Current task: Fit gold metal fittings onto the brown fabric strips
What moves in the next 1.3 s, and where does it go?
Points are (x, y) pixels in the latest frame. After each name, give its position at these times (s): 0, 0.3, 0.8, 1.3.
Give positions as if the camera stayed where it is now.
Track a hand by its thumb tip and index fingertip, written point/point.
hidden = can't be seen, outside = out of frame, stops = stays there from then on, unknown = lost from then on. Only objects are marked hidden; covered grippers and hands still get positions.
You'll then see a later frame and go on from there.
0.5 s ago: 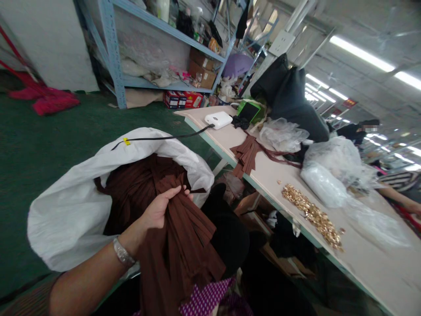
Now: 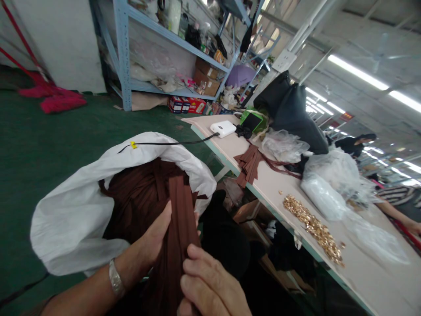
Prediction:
bundle of brown fabric strips: (179, 241) (178, 248) (267, 207) (354, 143)
left hand: (181, 201)/(194, 213) (178, 201)/(195, 214) (304, 218)/(296, 204) (388, 157)/(373, 141)

